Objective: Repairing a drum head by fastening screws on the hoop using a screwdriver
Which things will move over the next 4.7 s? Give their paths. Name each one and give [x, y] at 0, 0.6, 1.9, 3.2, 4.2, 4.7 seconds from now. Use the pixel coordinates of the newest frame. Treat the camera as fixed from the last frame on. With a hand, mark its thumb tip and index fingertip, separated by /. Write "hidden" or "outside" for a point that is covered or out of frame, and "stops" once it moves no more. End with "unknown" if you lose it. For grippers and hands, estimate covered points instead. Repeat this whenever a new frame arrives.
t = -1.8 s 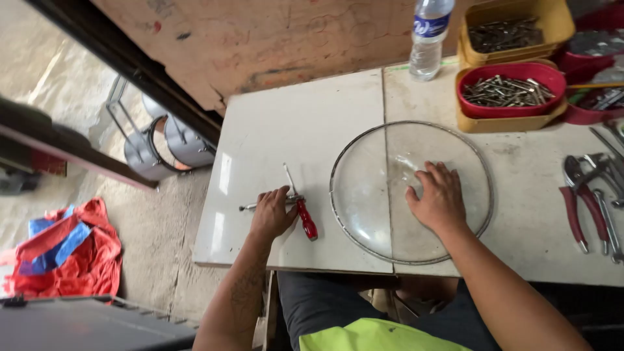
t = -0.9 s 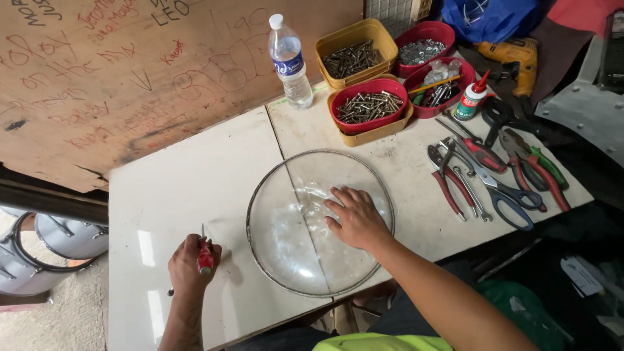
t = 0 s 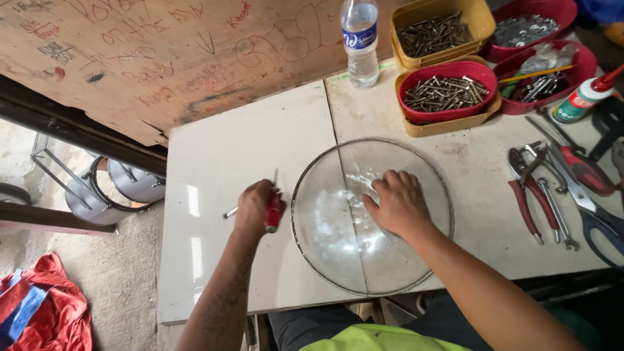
red screwdriver clamped in locking pliers: [270, 205] [324, 180] [323, 175] [328, 180] [331, 178] [334, 178]
left hand: [279, 199]/[273, 193] [330, 175]/[330, 172] [328, 173]/[327, 170] [332, 172]/[332, 172] [335, 170]/[334, 171] [339, 171]/[337, 170]
right hand: [364, 200]/[375, 189] [343, 187]/[346, 166] [344, 189]/[347, 167] [343, 190]/[342, 170] stops

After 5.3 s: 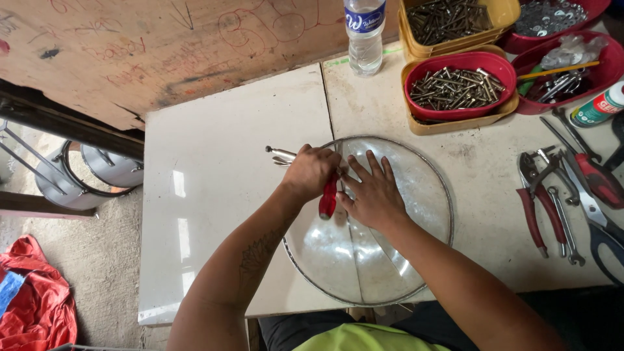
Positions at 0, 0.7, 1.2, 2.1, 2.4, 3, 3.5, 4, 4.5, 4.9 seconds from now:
left hand: [336, 171]/[335, 169] [326, 168]/[326, 168] [323, 164]/[324, 171] [332, 167]/[328, 167] stops

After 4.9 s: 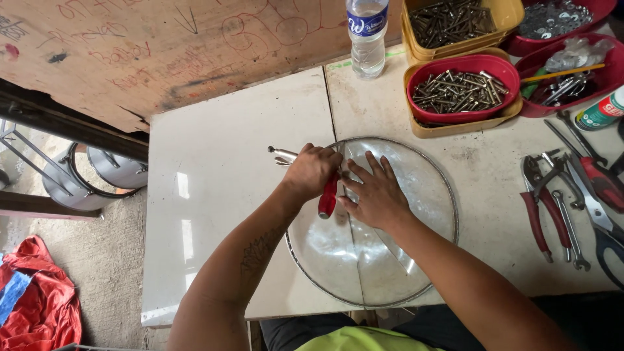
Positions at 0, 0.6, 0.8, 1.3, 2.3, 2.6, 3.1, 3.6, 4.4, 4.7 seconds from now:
red screwdriver clamped in locking pliers: [330, 179] [332, 181] [332, 179] [333, 175] [335, 181] [336, 181] [331, 173] [335, 178] [289, 173] [249, 223]
left hand: [337, 170]/[335, 170] [340, 172]/[337, 170] [341, 171]/[337, 169] [341, 167]/[337, 167] [343, 171]/[341, 169] [344, 171]/[340, 169] [343, 167]/[338, 163] [344, 168]/[339, 167] [300, 167]/[298, 159] [252, 218]/[252, 211]

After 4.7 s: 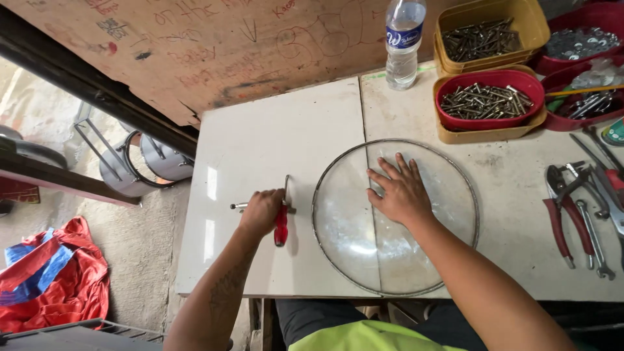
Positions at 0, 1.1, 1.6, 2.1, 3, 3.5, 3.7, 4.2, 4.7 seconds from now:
red tub with pencil and metal parts: [585, 96] [585, 96] [585, 96] [585, 96] [585, 96] [585, 96] [585, 96] [596, 89] [602, 85]
left hand: [283, 206]/[283, 200] [282, 192]/[278, 189] [279, 186]/[275, 187] [277, 184]/[275, 187] stops
right hand: [368, 192]/[368, 172] [371, 193]/[375, 175] [371, 193]/[376, 175] [371, 193]/[376, 175] [371, 191]/[376, 174] [371, 193]/[376, 175] [409, 170]/[410, 162] [563, 128]/[559, 128] [582, 116]/[576, 124]

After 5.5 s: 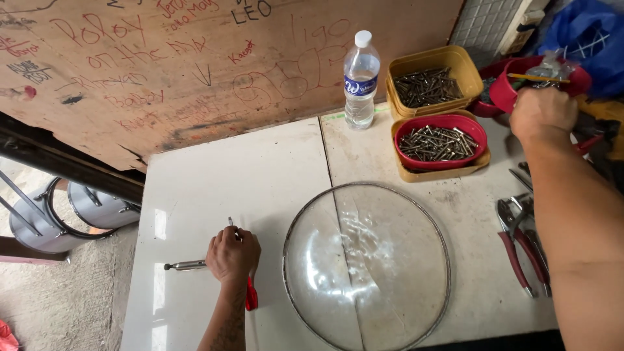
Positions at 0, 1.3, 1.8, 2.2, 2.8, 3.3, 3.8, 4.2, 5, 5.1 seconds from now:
red tub with pencil and metal parts: [541, 84] [518, 83] stops
red oval tub of screws: [440, 142] [440, 142] [440, 142] [442, 144] [454, 138] [451, 132] [456, 137] [454, 135] [514, 111] [531, 112]
single yellow tub of long screws: [442, 161] [442, 161] [442, 161] [438, 156] [450, 154] [449, 151] [454, 146] stops
right hand: [522, 110]/[525, 108] [487, 106]/[490, 110] [463, 125]/[476, 117] [423, 178]/[431, 170] [438, 167]/[445, 157] [435, 160]/[441, 147] [436, 170]/[443, 157] [420, 157]/[423, 151] [485, 132]/[485, 127] [497, 135]/[509, 129]

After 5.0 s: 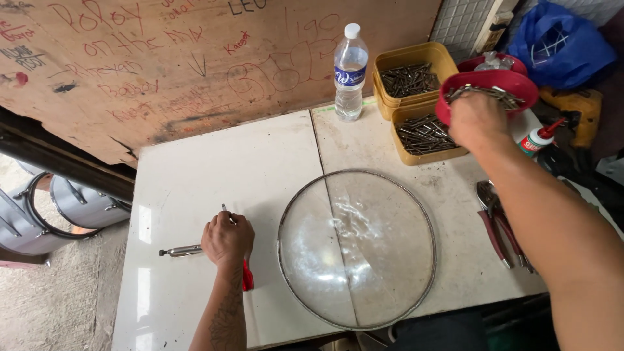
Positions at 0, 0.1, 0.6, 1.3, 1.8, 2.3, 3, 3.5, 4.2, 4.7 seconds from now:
red screwdriver clamped in locking pliers: [238, 253] [239, 253] [238, 253] [237, 253] [238, 254] [239, 254] [229, 253] [229, 251] [263, 218] [334, 213]
red oval tub of screws: [487, 98] [502, 99] [530, 113] [518, 124] [515, 125] [512, 119] [515, 124] stops
left hand: [233, 219]/[232, 221] [233, 218]/[236, 225] [232, 219]/[234, 227] [232, 220]/[235, 227] [233, 220]/[231, 222] [234, 220]/[231, 221] [224, 241]/[219, 225] [230, 257]/[224, 245] [291, 221]/[279, 217] [334, 204]/[335, 199]
right hand: [462, 118]/[462, 114] [473, 120]/[483, 115] [501, 117]/[506, 116] [472, 136]/[480, 126] [472, 141]/[480, 141] [475, 141]/[483, 135] [392, 227]/[393, 211] [365, 247]/[369, 227] [376, 242]/[377, 224] [357, 228]/[359, 200]

